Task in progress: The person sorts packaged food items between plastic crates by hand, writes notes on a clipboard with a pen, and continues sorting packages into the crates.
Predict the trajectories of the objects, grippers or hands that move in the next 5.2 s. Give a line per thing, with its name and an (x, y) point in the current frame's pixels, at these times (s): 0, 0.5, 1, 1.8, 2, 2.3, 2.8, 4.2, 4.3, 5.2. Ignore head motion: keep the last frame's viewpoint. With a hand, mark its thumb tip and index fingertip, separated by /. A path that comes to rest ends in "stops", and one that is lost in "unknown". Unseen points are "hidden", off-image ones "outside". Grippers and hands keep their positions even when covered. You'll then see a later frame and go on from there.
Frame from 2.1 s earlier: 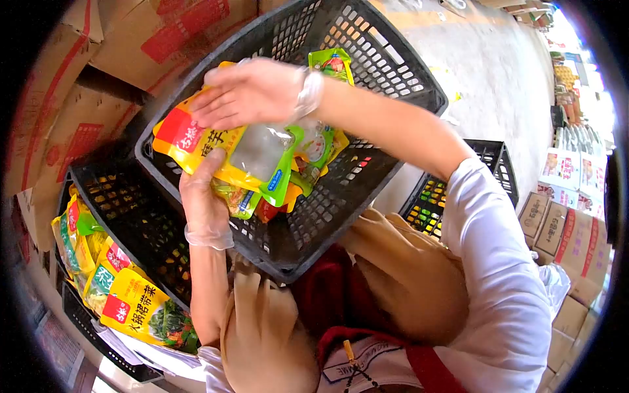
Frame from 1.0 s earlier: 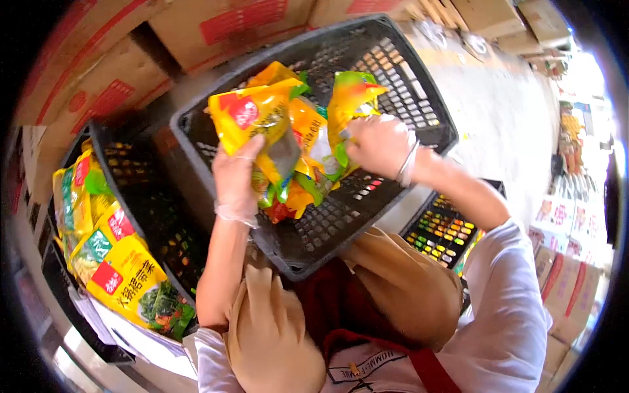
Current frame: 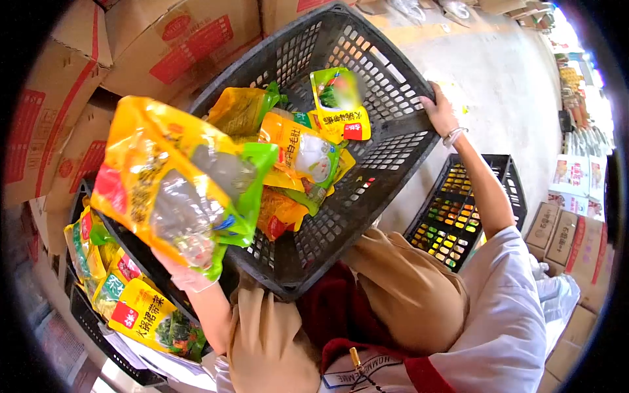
bunch of yellow konjac tripe packets: (187, 182) (186, 204) (188, 201) (189, 206) (189, 208) (192, 215) (199, 228) (198, 213) stops
yellow konjac black tripe packet: (162, 192) (172, 216) (171, 210) (173, 218) (174, 220) (177, 225) (186, 237) (185, 223) stops
yellow konjac black tripe packet: (241, 110) (241, 110) (241, 110) (241, 110) (241, 110) (241, 110) (241, 110) (241, 110) (241, 110) (264, 90)
bamboo shoot packet with green label: (300, 119) (300, 119) (300, 119) (298, 112) (301, 111) (342, 122) (490, 257) hidden hidden hidden
yellow and green seaweed packet: (275, 175) (275, 175) (275, 175) (275, 175) (275, 175) (275, 175) (275, 175) (356, 84) (352, 101) (358, 98)
left hand: (164, 221)/(162, 198) (199, 238)/(165, 228) (185, 227)/(167, 210) unknown
right hand: (422, 98)/(429, 81) (418, 74)/(423, 64) (369, 97)/(376, 71) (317, 133)/(315, 104) (323, 133)/(317, 109) (374, 110)/(361, 97) (516, 256)/(523, 235) (388, 80)/(380, 71) (383, 91)/(378, 84) (279, 95)/(296, 72)

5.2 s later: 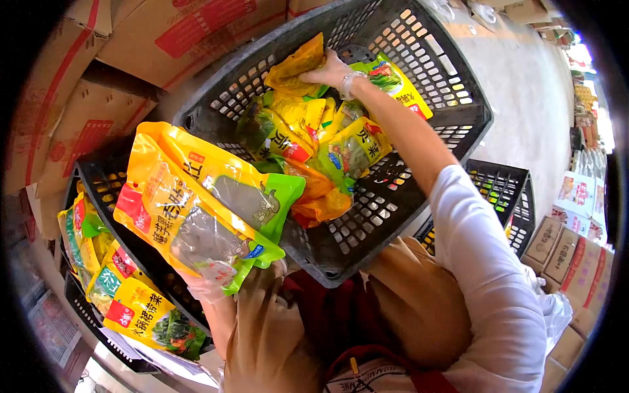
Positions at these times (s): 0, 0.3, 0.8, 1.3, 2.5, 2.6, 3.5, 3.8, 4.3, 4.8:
bunch of yellow konjac tripe packets: (206, 204) (206, 206) (208, 202) (208, 203) (216, 193) (218, 197) (373, 93) (236, 166) (175, 153) (204, 178)
yellow konjac black tripe packet: (189, 216) (190, 219) (190, 216) (193, 227) (204, 219) (199, 228) hidden hidden hidden hidden
yellow konjac black tripe packet: (298, 67) (285, 92) (290, 142) (266, 164) outside outside hidden hidden hidden hidden
yellow gongcai vegetable packet: hidden hidden hidden hidden (194, 260) (196, 263) (152, 270) (193, 288) (216, 239) (214, 231)
left hand: (200, 249)/(175, 220) (199, 249)/(172, 220) (205, 253)/(180, 227) (180, 241)/(176, 213) (165, 238)/(169, 211) (154, 236)/(168, 209) (139, 278)/(138, 249) (134, 275)/(136, 225) (171, 253)/(183, 219) (175, 236)/(191, 206)
right hand: (306, 75)/(326, 52) (319, 92)/(321, 82) (319, 129)/(314, 96) (327, 130)/(332, 109) (254, 181)/(249, 168) (237, 199)/(234, 180) (403, 122)/(397, 103) (255, 230)/(246, 190) (202, 204)/(221, 165) (307, 88)/(314, 90)

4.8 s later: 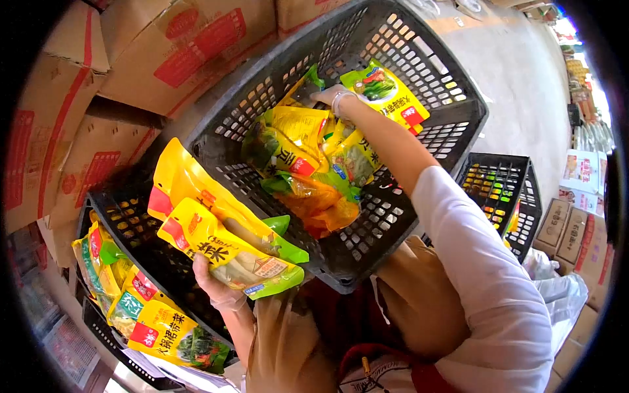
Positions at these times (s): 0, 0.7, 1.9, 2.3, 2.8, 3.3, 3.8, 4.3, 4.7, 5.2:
large black plastic crate: (334, 142) (334, 142) (334, 142) (334, 142) (334, 142) (334, 142) (334, 142) (334, 142) (349, 150) (347, 128)
black plastic crate: (496, 201) (496, 201) (496, 201) (496, 201) (496, 201) (510, 252) (494, 240) (489, 232) stops
bunch of yellow konjac tripe packets: (216, 201) (207, 246) (455, 191) (424, 183) stops
yellow konjac black tripe packet: (303, 90) (342, 59) (487, 198) (438, 177) stops
yellow gongcai vegetable packet: (231, 251) (221, 308) (465, 222) (423, 205) (499, 267) (512, 233) (416, 240) (237, 201) (234, 199) (162, 123)
left hand: (195, 258)/(207, 229) (233, 308)/(177, 290) (471, 213)/(466, 205) (423, 207)/(418, 198) (505, 261)/(500, 251) (528, 240)/(516, 216) (446, 254)/(414, 189) (214, 213)/(210, 186) (211, 208)/(214, 192) (148, 152)/(143, 132)
right hand: (305, 103)/(312, 104) (367, 68)/(366, 67) (523, 208)/(524, 210) (510, 208)/(514, 200) (490, 316)/(484, 315) (482, 300)/(477, 297) (476, 298)/(472, 297) (511, 219)/(503, 205) (410, 203)/(400, 194) (355, 194)/(352, 182)

